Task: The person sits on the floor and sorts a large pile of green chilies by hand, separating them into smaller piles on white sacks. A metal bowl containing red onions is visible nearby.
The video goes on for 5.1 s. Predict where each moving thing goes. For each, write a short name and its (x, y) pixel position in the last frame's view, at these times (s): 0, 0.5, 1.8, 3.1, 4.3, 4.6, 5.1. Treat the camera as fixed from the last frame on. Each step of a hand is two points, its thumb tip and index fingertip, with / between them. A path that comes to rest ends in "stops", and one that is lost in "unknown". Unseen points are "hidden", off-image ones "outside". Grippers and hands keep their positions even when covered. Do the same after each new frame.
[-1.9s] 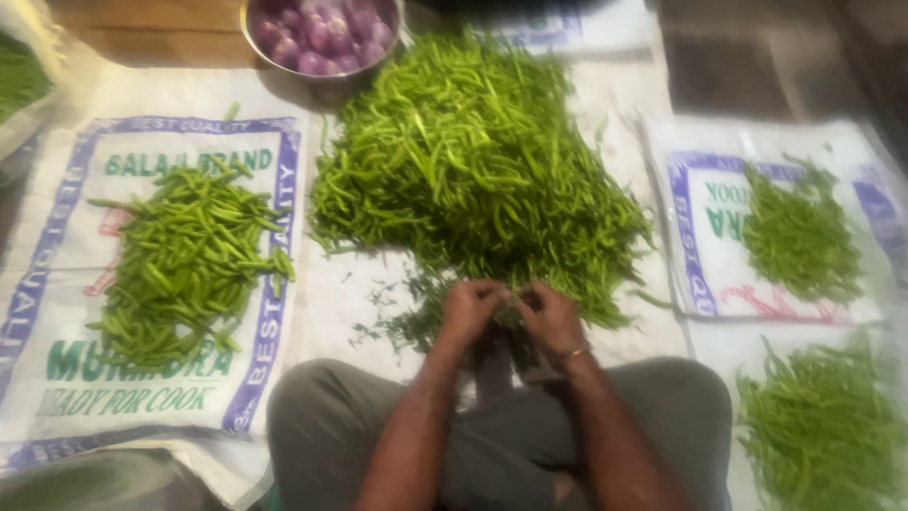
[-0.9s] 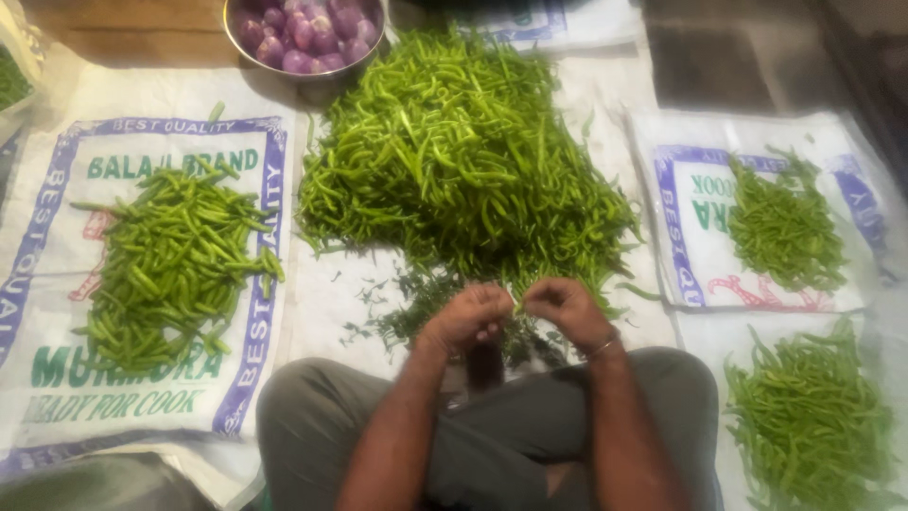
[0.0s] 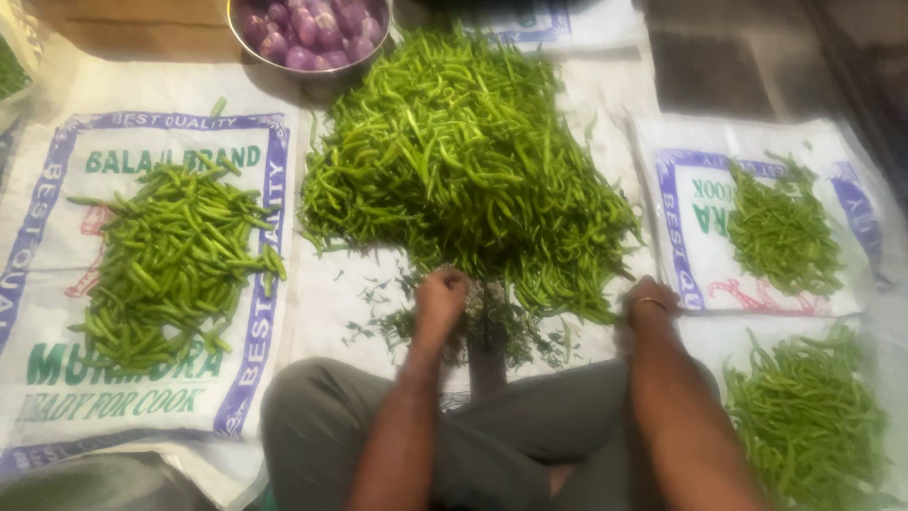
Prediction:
green chili: hidden (567, 281) (483, 288) hidden hidden hidden hidden
green chili: hidden hidden hidden (559, 278) (497, 288) (505, 295) (477, 297)
left hand: (462, 286)/(464, 282) (460, 277)/(461, 274) (484, 297)/(487, 285) (446, 273)/(449, 274) (475, 286)/(472, 284) (468, 297)/(467, 294) (478, 301)/(478, 290)
right hand: (631, 298)/(645, 295) (571, 284)/(577, 270) (506, 283)/(504, 287) (556, 280)/(552, 282) (511, 292)/(511, 286) (510, 290)/(510, 285) (500, 294)/(497, 289)

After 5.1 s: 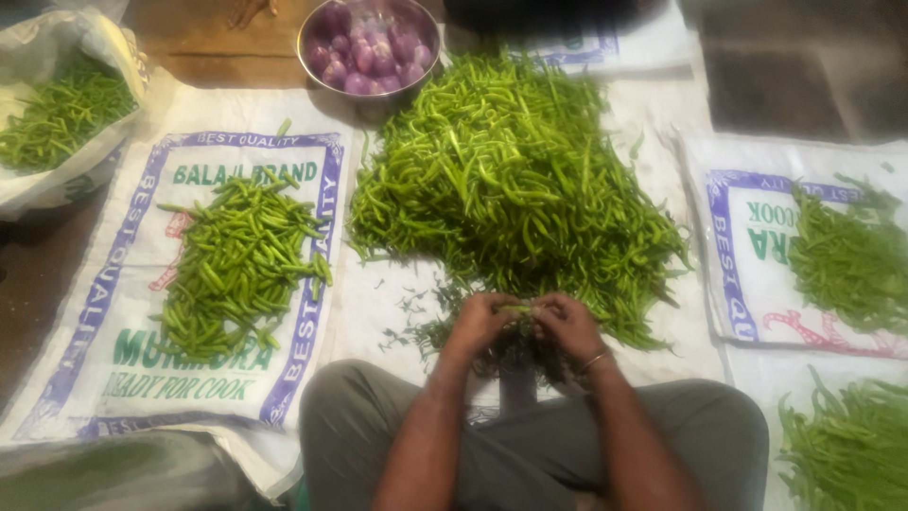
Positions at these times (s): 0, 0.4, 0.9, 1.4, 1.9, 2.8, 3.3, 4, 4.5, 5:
green chili: (515, 309) (449, 262) hidden hidden hidden hidden hidden hidden hidden hidden
green chili: hidden hidden (526, 302) (407, 257) hidden hidden hidden hidden hidden hidden
green chili: hidden hidden hidden hidden hidden (578, 305) (563, 303) (526, 309) hidden hidden
left hand: (516, 314)/(516, 303) (467, 269)/(464, 264) (517, 300)/(516, 291) (418, 263)/(410, 263) (452, 277)/(452, 272) (509, 298)/(508, 296) (515, 304)/(514, 303) (526, 314)/(527, 301) (483, 280)/(482, 281) (461, 273)/(458, 268)
right hand: (540, 308)/(537, 303) (609, 277)/(604, 277) (538, 302)/(538, 295) (659, 277)/(652, 274) (569, 301)/(588, 310) (556, 300)/(553, 298) (546, 302)/(544, 306) (540, 311)/(538, 303) (575, 295)/(572, 297) (554, 314)/(553, 302)

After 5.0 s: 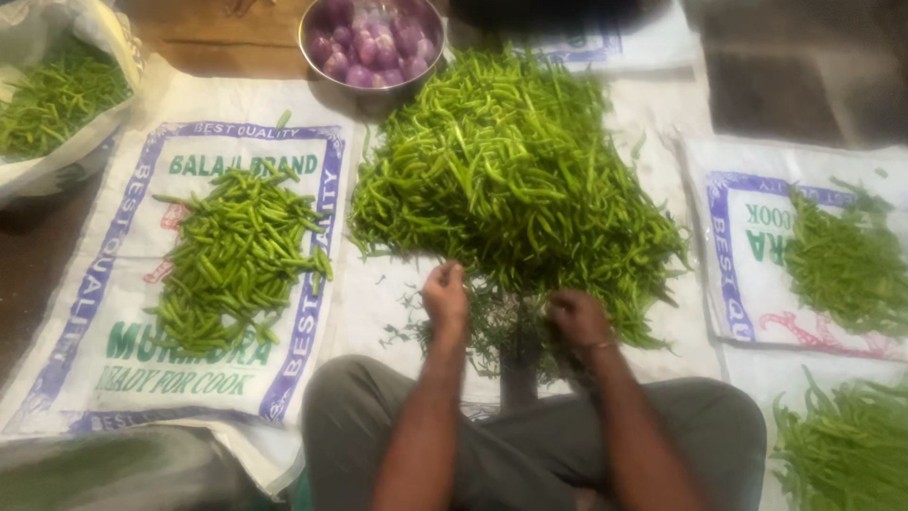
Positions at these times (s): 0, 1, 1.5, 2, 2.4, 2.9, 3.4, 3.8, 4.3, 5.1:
left hand: (464, 269)/(461, 265) (487, 284)/(485, 271) (526, 308)/(525, 305) (537, 309)/(541, 303) (532, 306)/(532, 298) (536, 307)/(536, 307) (506, 306)/(501, 297) (544, 322)/(544, 319) (491, 287)/(484, 286) (526, 293)/(527, 292)
right hand: (555, 311)/(554, 300) (666, 292)/(655, 289) (578, 348)/(583, 352) (567, 331)/(575, 297) (546, 317)/(546, 304) (561, 311)/(557, 303) (566, 325)/(575, 319) (561, 317)/(557, 316) (633, 294)/(632, 299) (616, 300)/(609, 292)

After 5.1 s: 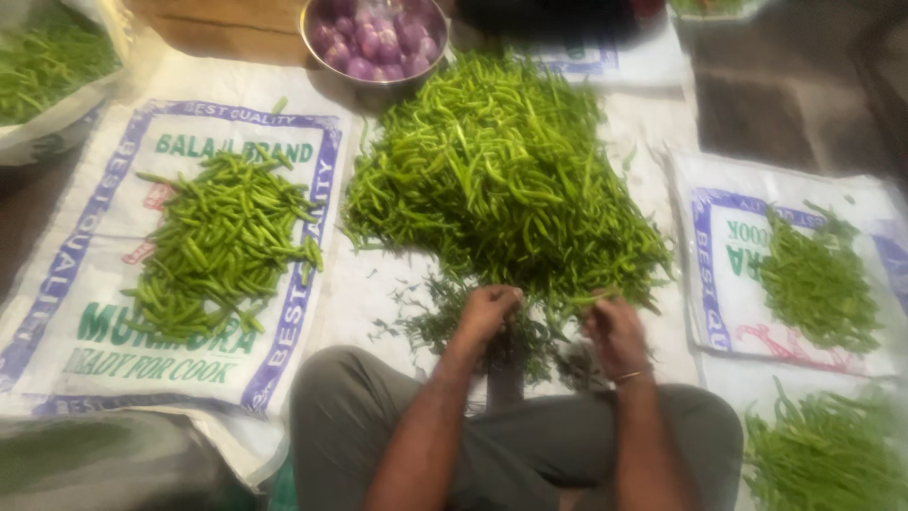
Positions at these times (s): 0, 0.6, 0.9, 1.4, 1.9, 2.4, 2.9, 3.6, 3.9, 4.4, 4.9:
green chili: (586, 299) (526, 302) (525, 311) (512, 309) hidden hidden hidden hidden hidden hidden hidden
green chili: hidden hidden hidden hidden hidden hidden (578, 300) (530, 304) (531, 310) (511, 305) (436, 271)
left hand: (515, 292)/(515, 291) (503, 297)/(504, 293) (502, 301)/(503, 299) (514, 315)/(516, 302) (482, 293)/(480, 290) (456, 271)/(455, 269) (464, 284)/(468, 282) (504, 298)/(503, 294) (494, 307)/(491, 300) (515, 311)/(513, 301) (435, 264)/(430, 268)
right hand: (601, 302)/(594, 294) (546, 305)/(542, 297) (546, 307)/(544, 304) (536, 309)/(531, 303) (551, 303)/(546, 301) (559, 303)/(580, 302) (589, 297)/(592, 296) (548, 300)/(547, 306) (545, 300)/(547, 313) (531, 309)/(527, 306) (602, 291)/(598, 295)

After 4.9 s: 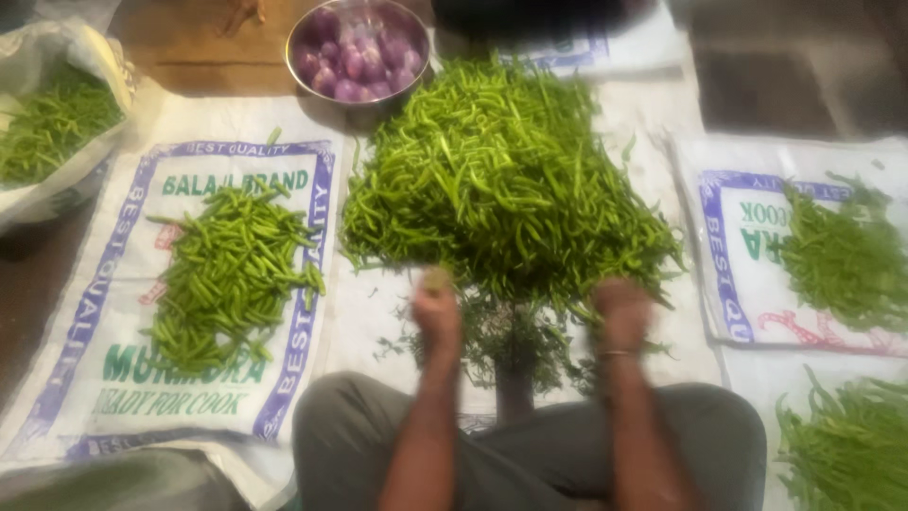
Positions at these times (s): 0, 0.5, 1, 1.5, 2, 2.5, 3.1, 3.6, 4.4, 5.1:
green chili: hidden hidden hidden hidden (578, 313) (531, 300) (530, 304) (517, 323) (512, 299) hidden
left hand: (435, 272)/(431, 276) (445, 280)/(447, 277) (467, 290)/(468, 288) (478, 294)/(479, 289) (485, 292)/(485, 288) (491, 297)/(492, 295) (510, 299)/(510, 296) (524, 333)/(522, 311) (509, 301)/(506, 294) (393, 272)/(402, 272)
right hand: (612, 285)/(609, 289) (584, 285)/(593, 290) (583, 279)/(594, 275) (614, 294)/(618, 289) (577, 335)/(594, 335) (542, 302)/(540, 302) (547, 300)/(544, 300) (530, 315)/(535, 314) (526, 301)/(525, 299) (628, 271)/(630, 279)

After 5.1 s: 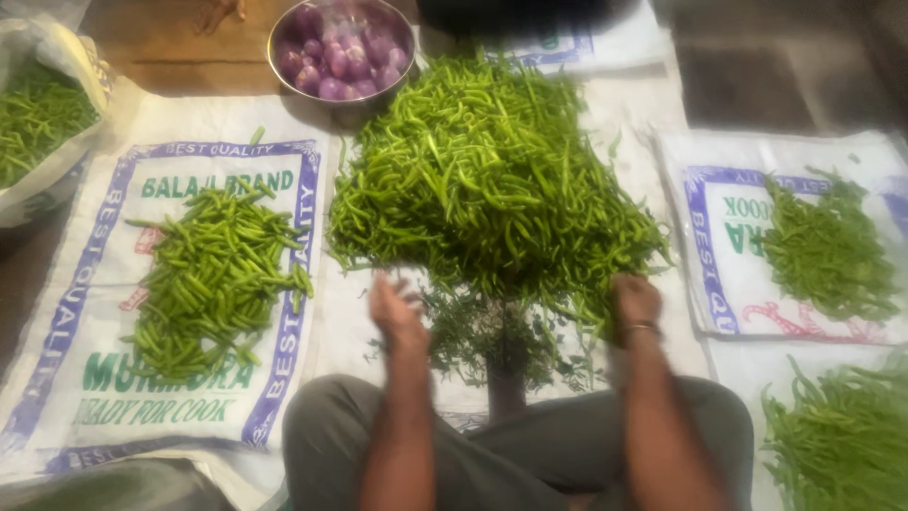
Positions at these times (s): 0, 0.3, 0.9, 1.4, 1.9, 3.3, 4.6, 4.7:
green chili: hidden hidden (530, 305) (511, 314) (500, 301) hidden hidden hidden
green chili: hidden hidden hidden hidden hidden (511, 308) (451, 287) (356, 264)
left hand: (384, 275)/(394, 274) (448, 282)/(452, 281) (509, 309)/(512, 304) (518, 325)/(516, 304) (499, 306)/(498, 298) (487, 302)/(489, 301) (455, 279)/(456, 282) (376, 264)/(379, 261)
right hand: (617, 270)/(619, 278) (602, 283)/(612, 287) (536, 314)/(534, 306) (525, 319)/(520, 307) (522, 310)/(521, 298) (526, 320)/(524, 308) (574, 292)/(572, 288) (674, 267)/(666, 262)

